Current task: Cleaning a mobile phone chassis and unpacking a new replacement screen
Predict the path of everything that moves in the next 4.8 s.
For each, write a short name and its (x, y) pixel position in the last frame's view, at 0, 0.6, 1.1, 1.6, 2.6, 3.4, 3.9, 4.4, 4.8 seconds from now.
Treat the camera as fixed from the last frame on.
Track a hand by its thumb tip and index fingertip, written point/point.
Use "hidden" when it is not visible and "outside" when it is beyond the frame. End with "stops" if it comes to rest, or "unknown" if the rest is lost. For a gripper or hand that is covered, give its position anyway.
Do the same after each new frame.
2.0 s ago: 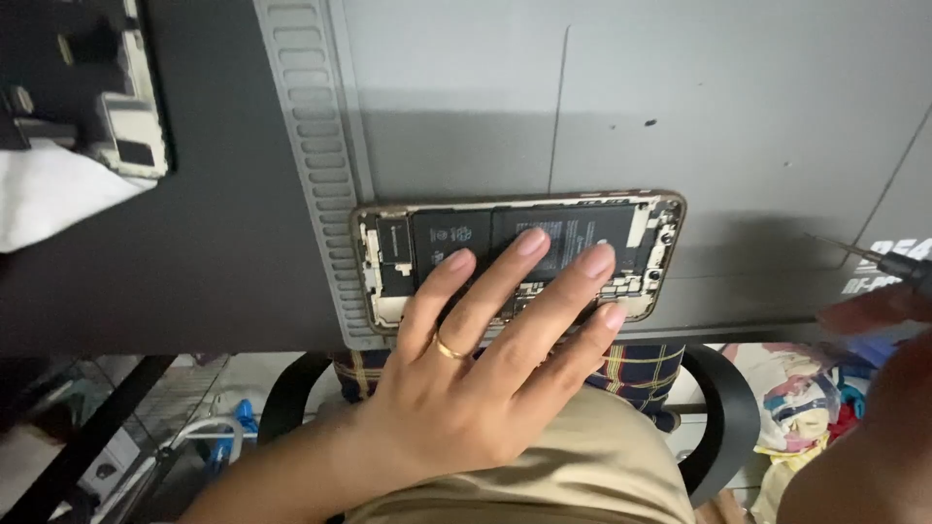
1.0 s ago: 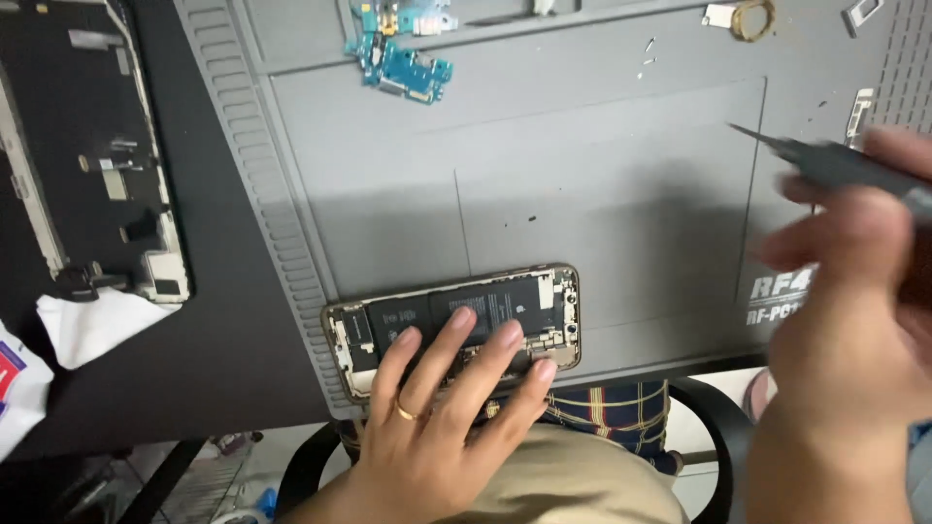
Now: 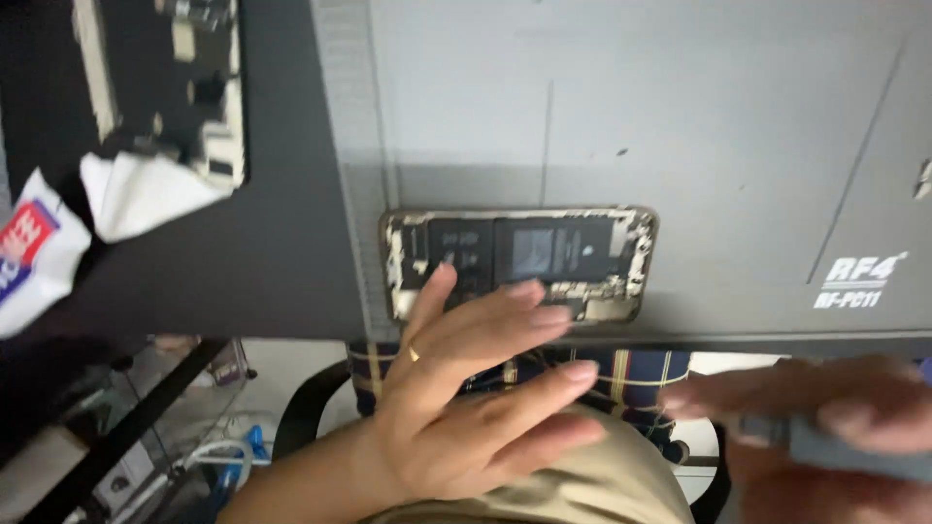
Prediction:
grey precision screwdriver: (852, 448) outside outside (785, 520) (704, 398) (673, 382) (705, 400) (644, 402) (646, 401)
left hand: (600, 427)/(588, 367) (635, 493)/(627, 480) (632, 464)/(624, 470) (633, 477)/(611, 466) (555, 347)/(561, 313) (533, 331)/(548, 292) (532, 331)/(545, 286) (531, 333)/(543, 279) (536, 323)/(542, 276)
right hand: (850, 433)/(723, 396) outside/(645, 456) (802, 522)/(707, 481) (804, 519)/(712, 471) (686, 354)/(677, 378) (659, 346)/(614, 357) (677, 369)/(639, 353) (633, 381)/(627, 377) (623, 379)/(626, 384)

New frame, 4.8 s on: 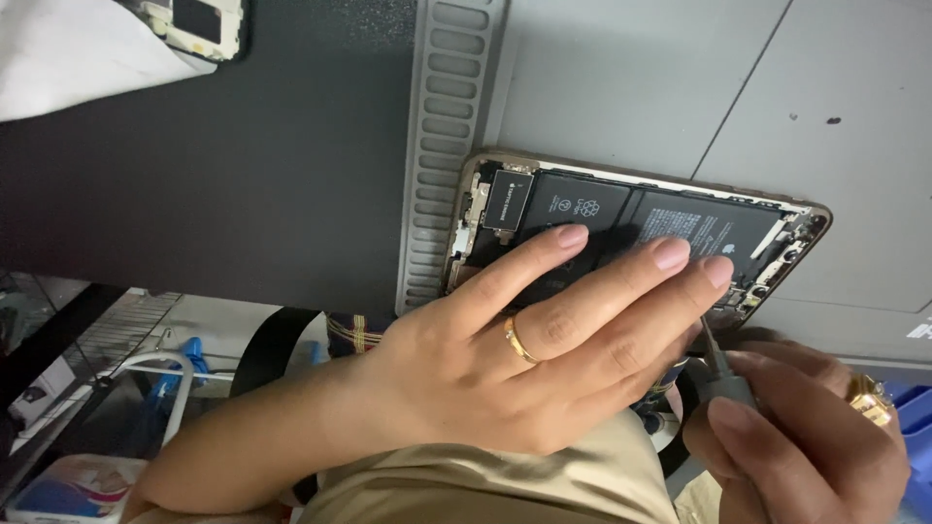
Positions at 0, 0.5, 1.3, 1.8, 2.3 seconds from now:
grey precision screwdriver: (746, 422) (741, 422) (815, 431) (824, 376) (775, 366)
left hand: (704, 345)/(725, 282) (705, 340)/(722, 277) (680, 378)/(715, 272) (658, 391)/(702, 273) (665, 391)/(694, 289)
right hand: (705, 386)/(733, 404) (702, 391)/(729, 405) (755, 396)/(764, 348) (789, 402)/(805, 377) (744, 361)/(784, 375)

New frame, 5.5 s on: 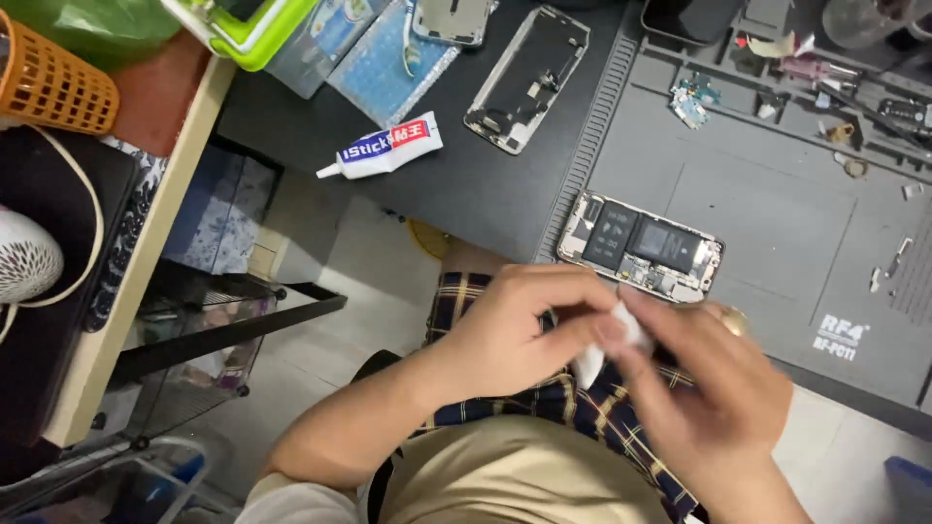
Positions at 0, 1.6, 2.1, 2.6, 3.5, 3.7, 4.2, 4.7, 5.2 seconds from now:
white cleaning cloth: (609, 341) hidden hidden hidden (686, 301) (680, 298) (677, 293) (702, 300) (692, 297)

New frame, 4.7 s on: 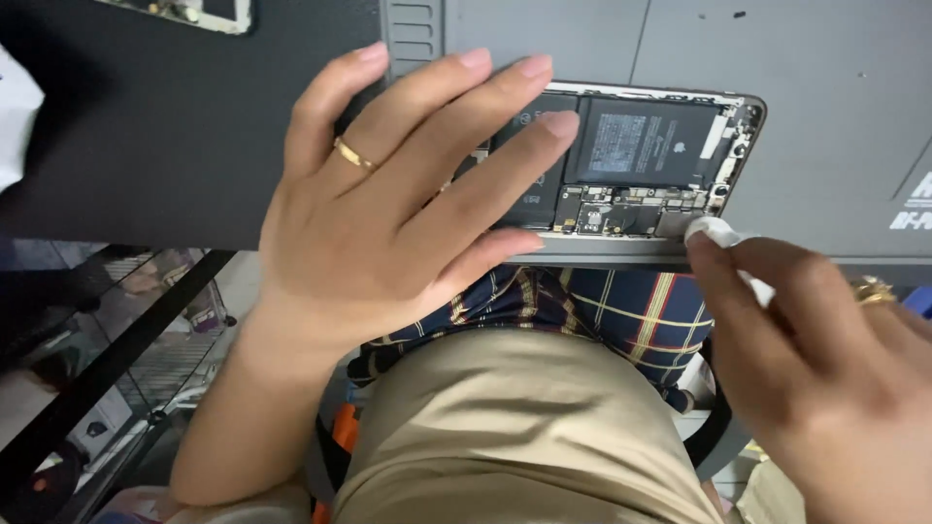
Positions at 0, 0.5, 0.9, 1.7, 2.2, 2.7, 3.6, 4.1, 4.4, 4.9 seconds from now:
white cleaning cloth: (715, 234) (700, 231) (686, 224) (676, 224) (735, 254) (717, 228) (730, 257) (805, 266) (732, 284) (738, 266)
left hand: (563, 225)/(556, 120) (553, 242)/(557, 125) (551, 231)/(547, 124) (554, 239)/(549, 119) (554, 247)/(559, 118) (563, 236)/(563, 119) (571, 230)/(566, 130) (575, 236)/(564, 129) (578, 225)/(575, 122) (564, 214)/(563, 132)
right hand: (760, 268)/(694, 237) (757, 266)/(681, 226) (700, 248)/(686, 221) (727, 255)/(671, 220) (761, 278)/(711, 262) (740, 248)/(695, 246) (756, 281)/(719, 267) (799, 296)/(779, 272) (758, 301)/(725, 296) (723, 276)/(729, 266)

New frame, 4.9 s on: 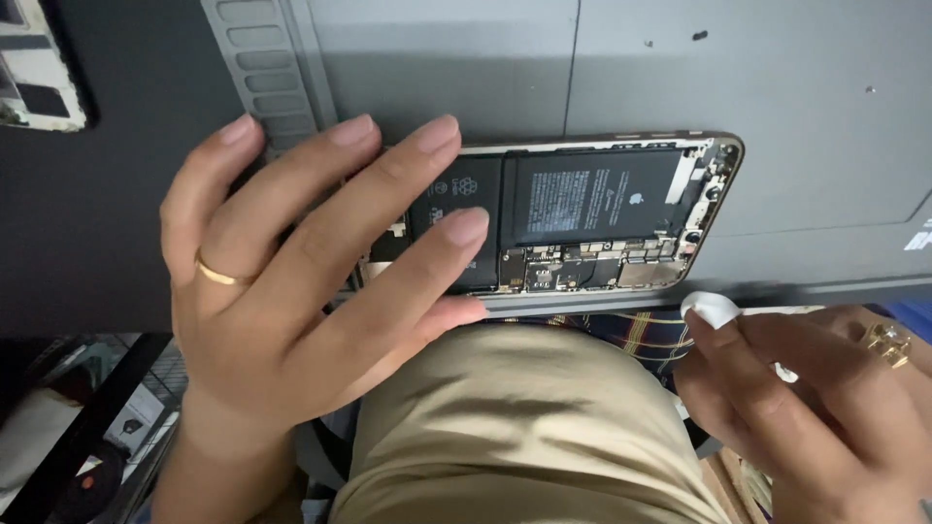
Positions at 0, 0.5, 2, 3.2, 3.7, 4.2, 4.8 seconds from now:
white cleaning cloth: (711, 309) (678, 292) (694, 298) (760, 317) (678, 301) (694, 289) (700, 281)
left hand: (482, 305)/(469, 217) (482, 300)/(466, 212) (479, 303)/(458, 210) (492, 311)/(466, 210) (487, 308)/(459, 217) (495, 310)/(469, 217) (513, 336)/(489, 212)
right hand: (696, 314)/(699, 312) (690, 347)/(677, 298) (710, 397)/(693, 318) (758, 338)/(757, 332) (729, 319)/(683, 305) (709, 328)/(681, 289) (735, 311)/(702, 298)

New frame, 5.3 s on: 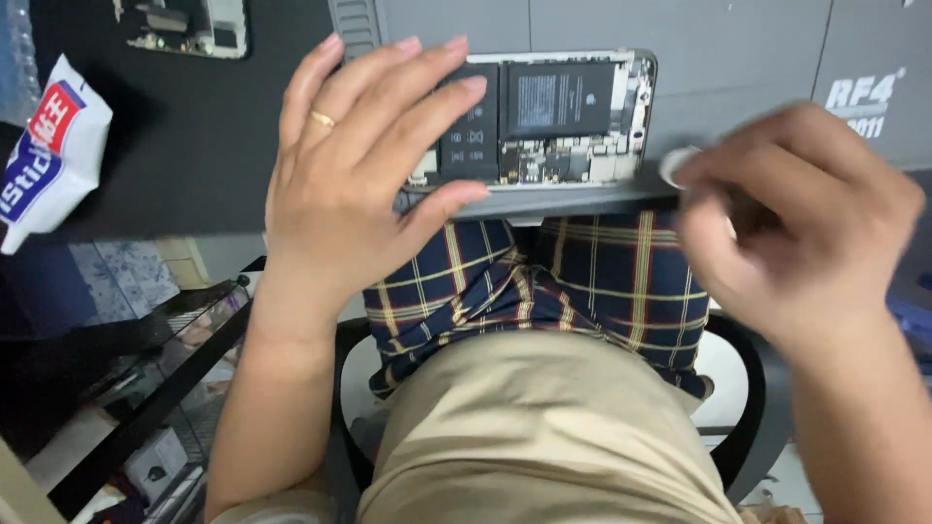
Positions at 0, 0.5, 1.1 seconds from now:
white cleaning cloth: (680, 166) (643, 178) (628, 167)
right hand: (707, 169)/(673, 178) (652, 197)/(637, 183) (628, 201)/(620, 180)

